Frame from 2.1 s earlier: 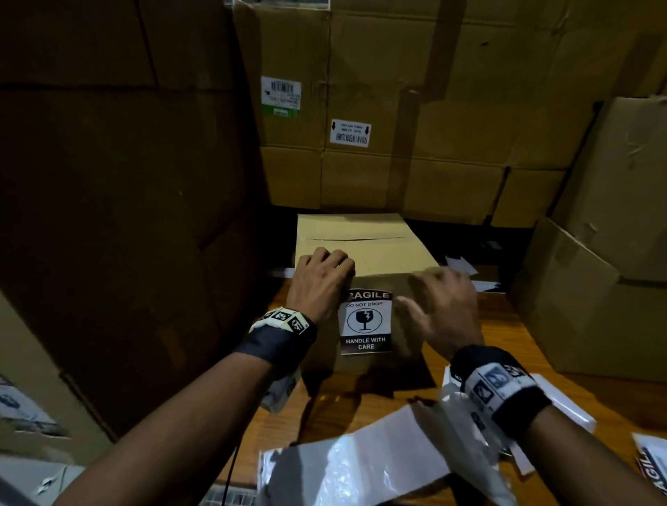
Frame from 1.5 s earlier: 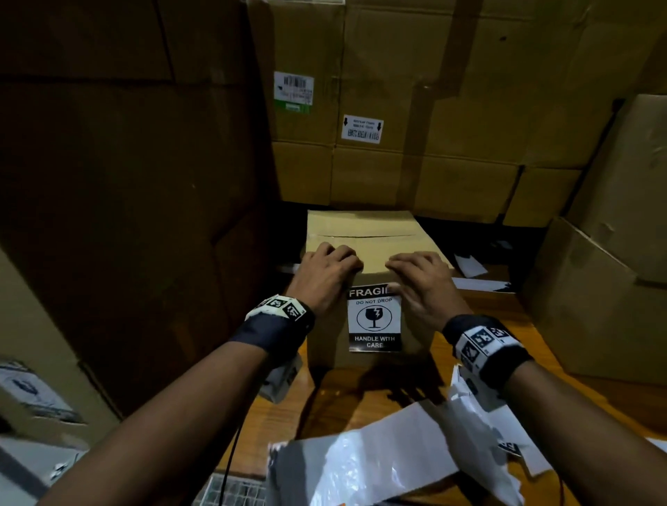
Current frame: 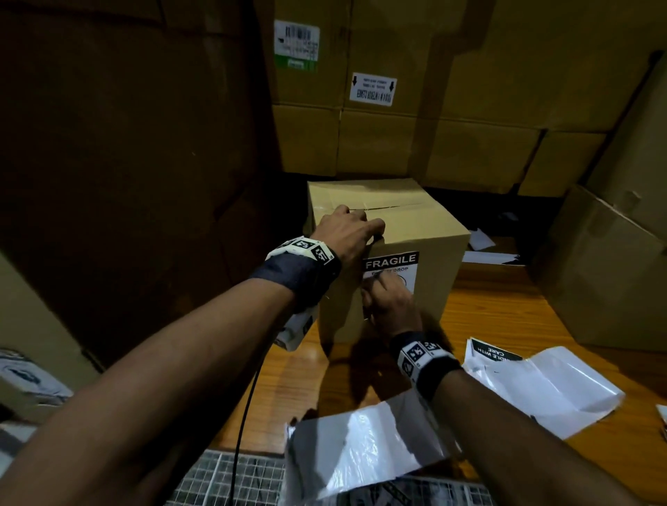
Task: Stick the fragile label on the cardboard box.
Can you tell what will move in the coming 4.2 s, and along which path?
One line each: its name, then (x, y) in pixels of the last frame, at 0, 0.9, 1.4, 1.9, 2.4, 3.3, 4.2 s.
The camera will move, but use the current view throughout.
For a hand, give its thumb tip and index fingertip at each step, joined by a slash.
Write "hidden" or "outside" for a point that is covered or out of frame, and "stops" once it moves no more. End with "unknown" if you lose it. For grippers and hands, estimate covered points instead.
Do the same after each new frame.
small cardboard box with fragile label: (386, 256) (384, 257) (377, 256) (324, 249) (324, 244) (300, 238) (300, 238)
plain taped cardboard box: (636, 157) (636, 157) (636, 157) (636, 157) (636, 157) (636, 157) outside
black and white fragile label: (392, 278) (389, 283) (383, 284) (316, 275) (307, 267) stops
left hand: (375, 244)/(374, 234) (377, 246)/(376, 233) (363, 246)/(371, 230) (286, 265)/(291, 218) (272, 256)/(280, 209) (520, 208)/(531, 184) outside
right hand: (368, 297)/(369, 293) (419, 305)/(425, 314) (438, 263)/(457, 240) (371, 256)/(373, 216) (358, 252)/(360, 217) outside outside

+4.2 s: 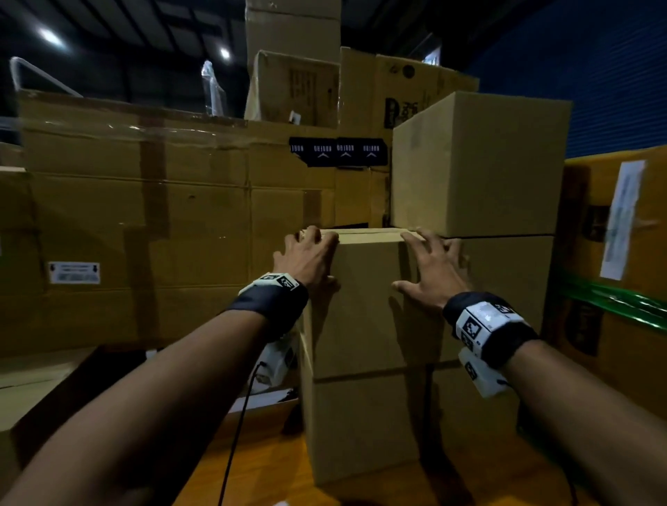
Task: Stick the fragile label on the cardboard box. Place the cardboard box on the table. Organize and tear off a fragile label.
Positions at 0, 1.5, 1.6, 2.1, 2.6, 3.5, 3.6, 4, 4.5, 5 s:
plain taped cardboard box: (373, 300) (149, 397) (147, 410) (139, 438) (143, 444) stops
left hand: (339, 288)/(334, 241) (85, 445)/(84, 382) (84, 459)/(84, 399) outside/(71, 441) outside outside outside outside outside outside
right hand: (395, 285)/(406, 235) (215, 398)/(214, 355) (214, 412)/(211, 370) (209, 432)/(212, 393) outside outside outside outside outside outside

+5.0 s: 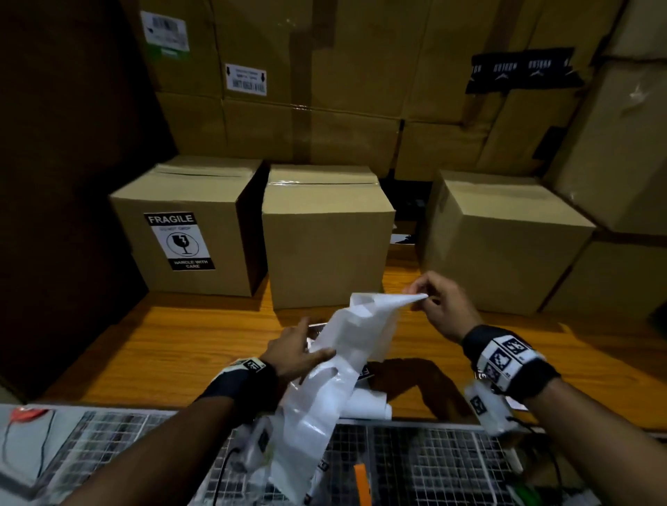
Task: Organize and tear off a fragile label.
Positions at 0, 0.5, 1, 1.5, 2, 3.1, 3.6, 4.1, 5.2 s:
long white backing paper strip: (333, 370) (344, 340) (329, 364) (380, 371) (411, 397) (458, 381) (525, 287) (516, 418) (487, 483)
rolled strip of fragile labels: (354, 391) (357, 382) (344, 371) (332, 362) (363, 379) (347, 367) (342, 359) (352, 358) (343, 358)
left hand: (338, 347)/(323, 324) (315, 348)/(311, 330) (313, 332)/(312, 320) (317, 396)/(318, 354) (334, 399)/(349, 355) (324, 375)/(322, 350) (309, 360)/(310, 340) (328, 359)/(323, 348) (351, 366)/(341, 347)
right hand: (416, 297)/(413, 297) (432, 310)/(432, 313) (369, 326)/(367, 314) (408, 333)/(403, 325) (438, 363)/(423, 348) (479, 350)/(477, 342) (568, 223)/(578, 209) (489, 346)/(486, 325) (374, 366)/(370, 350)

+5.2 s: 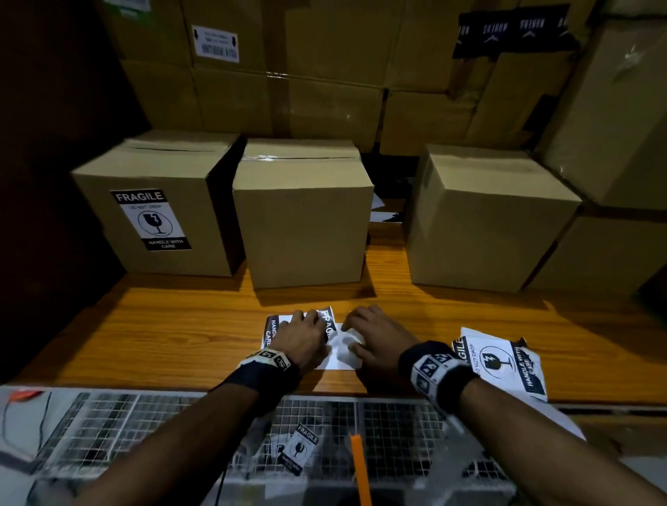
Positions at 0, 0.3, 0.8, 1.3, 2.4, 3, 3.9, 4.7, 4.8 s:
rolled strip of fragile labels: (318, 337) (315, 340) (315, 340) (291, 275) (274, 339) (266, 340) (260, 344) (300, 333) (301, 334)
left hand: (330, 344)/(320, 326) (320, 340)/(310, 341) (321, 350)/(306, 340) (278, 314)/(244, 294) (193, 364)/(185, 339) (266, 357)/(257, 344) (333, 340)/(329, 340) (243, 356)/(240, 344) (230, 363)/(230, 357)
right hand: (351, 345)/(347, 328) (344, 353)/(345, 346) (325, 331)/(324, 335) (315, 254)/(314, 254) (380, 336)/(382, 344) (361, 342)/(357, 345) (330, 337)/(340, 350) (382, 333)/(387, 341) (393, 334)/(393, 339)

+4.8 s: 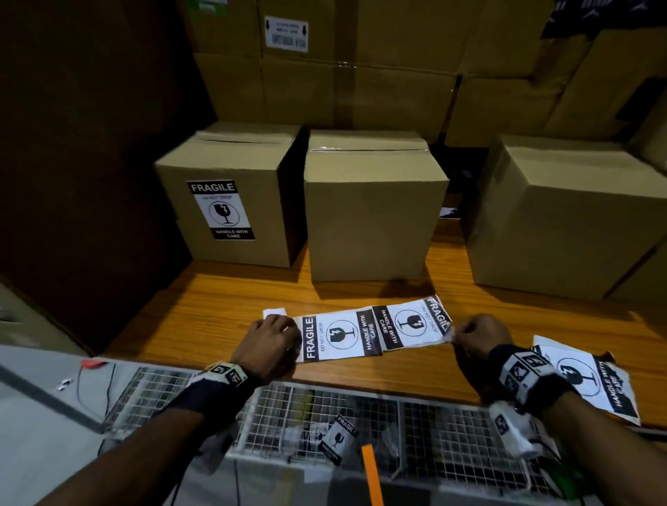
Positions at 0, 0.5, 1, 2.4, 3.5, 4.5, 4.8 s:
left hand: (294, 354)/(292, 347) (286, 358)/(289, 344) (284, 349)/(293, 329) (373, 358)/(366, 339) (367, 352)/(358, 357) (369, 357)/(360, 363) (381, 357)/(366, 337)
right hand: (458, 337)/(459, 342) (307, 345)/(308, 344) (297, 356)/(306, 344) (394, 343)/(386, 340) (378, 359)/(387, 343) (383, 350)/(385, 341) (385, 351)/(386, 344)

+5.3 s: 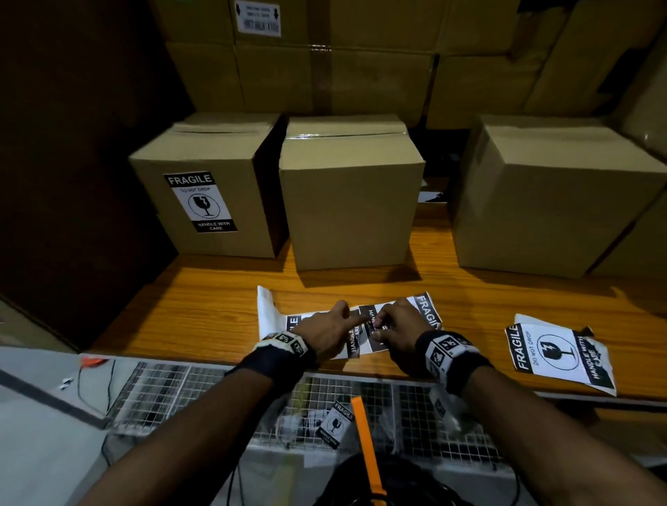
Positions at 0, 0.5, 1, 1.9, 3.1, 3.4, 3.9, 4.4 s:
left hand: (346, 333)/(369, 312) (347, 328)/(370, 322) (365, 324)/(369, 322) (361, 323)/(360, 323) (382, 307)/(356, 323) (373, 317)/(363, 320) (372, 319)/(368, 330) (368, 321)/(366, 330)
right hand: (376, 333)/(379, 327) (378, 334)/(383, 328) (379, 334)/(382, 327) (381, 334)/(383, 326) (393, 319)/(386, 316) (403, 318)/(394, 316) (394, 323)/(397, 317) (397, 322)/(396, 320)

